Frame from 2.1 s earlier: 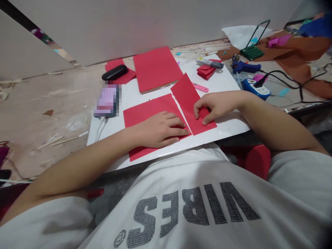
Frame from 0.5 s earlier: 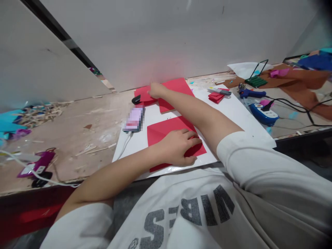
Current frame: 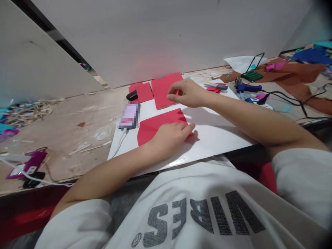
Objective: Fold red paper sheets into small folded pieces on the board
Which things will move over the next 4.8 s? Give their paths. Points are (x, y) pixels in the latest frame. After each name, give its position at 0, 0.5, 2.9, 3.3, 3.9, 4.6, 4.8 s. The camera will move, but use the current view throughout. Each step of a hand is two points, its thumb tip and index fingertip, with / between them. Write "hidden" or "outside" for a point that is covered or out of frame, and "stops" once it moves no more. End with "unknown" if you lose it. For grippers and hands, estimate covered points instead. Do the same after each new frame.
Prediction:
square red paper sheet: (161, 126) (165, 79) (168, 83) (172, 91) (176, 118) (182, 116) (181, 117)
left hand: (189, 133)/(189, 128) (145, 67)/(138, 49) (155, 83)/(148, 90) (145, 82)/(148, 75) (181, 119)/(181, 112) (181, 104)/(178, 103) (178, 100)/(175, 102)
right hand: (162, 96)/(167, 97) (176, 89)/(177, 85) (186, 77)/(191, 80) (188, 82)/(192, 79) (185, 100)/(187, 92) (175, 91)/(185, 91) (174, 92)/(181, 97)

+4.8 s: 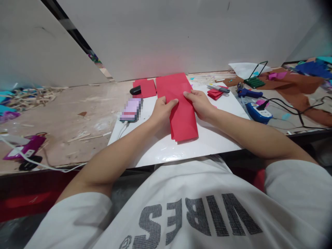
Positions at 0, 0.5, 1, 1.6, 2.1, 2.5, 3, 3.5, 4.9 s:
square red paper sheet: (182, 116) (182, 115) (186, 108) (182, 109) (183, 108) (184, 109) (184, 108) (183, 108) (180, 118)
left hand: (181, 99)/(177, 101) (180, 100)/(176, 99) (189, 115)/(180, 102) (181, 106)/(176, 96) (180, 107)/(172, 93) (181, 103)/(173, 95) (170, 89)/(167, 95) (164, 83)/(162, 80) (175, 90)/(177, 92)
right hand: (177, 91)/(184, 96) (179, 92)/(181, 95) (187, 87)/(192, 87) (180, 98)/(182, 94) (183, 95)/(188, 96) (185, 93)/(188, 96) (182, 90)/(184, 95) (178, 89)/(180, 96) (178, 93)/(181, 97)

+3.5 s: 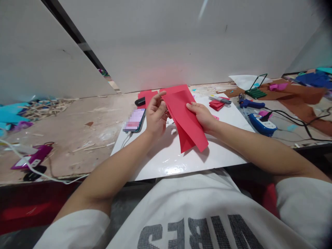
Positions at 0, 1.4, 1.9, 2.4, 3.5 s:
square red paper sheet: (185, 119) (182, 129) (184, 129) (183, 129) (186, 120)
left hand: (167, 98)/(165, 93) (177, 104)/(179, 105) (183, 105)/(182, 102) (185, 104)/(186, 111) (191, 108)/(188, 113)
right hand: (180, 102)/(183, 108) (180, 106)/(183, 109) (183, 105)/(184, 109) (181, 107)/(183, 107) (204, 79)/(202, 101)

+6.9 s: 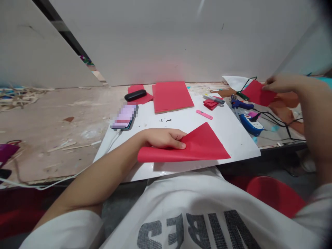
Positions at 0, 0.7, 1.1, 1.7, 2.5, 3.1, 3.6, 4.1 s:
square red paper sheet: (195, 147) (194, 143) (173, 97) (174, 96) (166, 85) (158, 81) (152, 78) (159, 77)
narrow red paper strip: (258, 93) (136, 85) (139, 95) stops
left hand: (191, 151)/(185, 155) (177, 146)/(186, 151) (171, 96)/(170, 97) (173, 101)/(170, 99) (164, 99)/(161, 88) (157, 95)/(153, 89) (155, 94)/(152, 89) (162, 96)/(156, 91)
right hand: (265, 89)/(267, 82) (130, 97)/(133, 97) (152, 55)/(159, 66) (174, 89)/(176, 95) (170, 95)/(178, 104) (170, 111)/(172, 110) (170, 110)/(175, 115) unknown

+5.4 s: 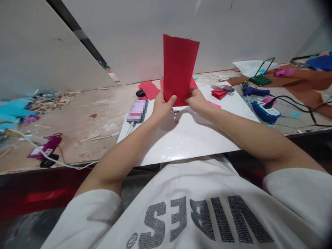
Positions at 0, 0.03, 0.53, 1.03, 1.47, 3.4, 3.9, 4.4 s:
square red paper sheet: (178, 71) (179, 70) (178, 69) (182, 70) (183, 70) (181, 86) (179, 91) (179, 90)
right hand: (181, 101)/(177, 92) (180, 101)/(177, 92) (178, 96)/(181, 91) (179, 85)/(182, 88) (180, 87)/(181, 87) (178, 86)/(179, 86) (175, 89)/(177, 90) (174, 87)/(177, 85)

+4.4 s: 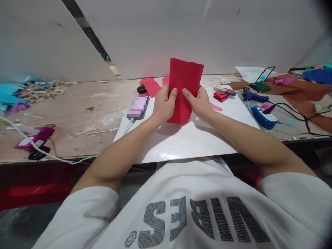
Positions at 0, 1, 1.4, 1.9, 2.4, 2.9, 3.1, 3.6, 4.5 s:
square red paper sheet: (183, 90) (182, 100) (177, 97) (181, 98) (179, 99) (176, 95) (172, 92) (185, 74) (184, 73)
right hand: (179, 86)/(181, 85) (182, 84)/(182, 87) (175, 85)/(175, 84) (196, 63)/(193, 86) (190, 69)/(194, 87) (185, 77)/(192, 94) (184, 82)/(190, 95) (199, 68)/(196, 84) (196, 72)/(193, 88)

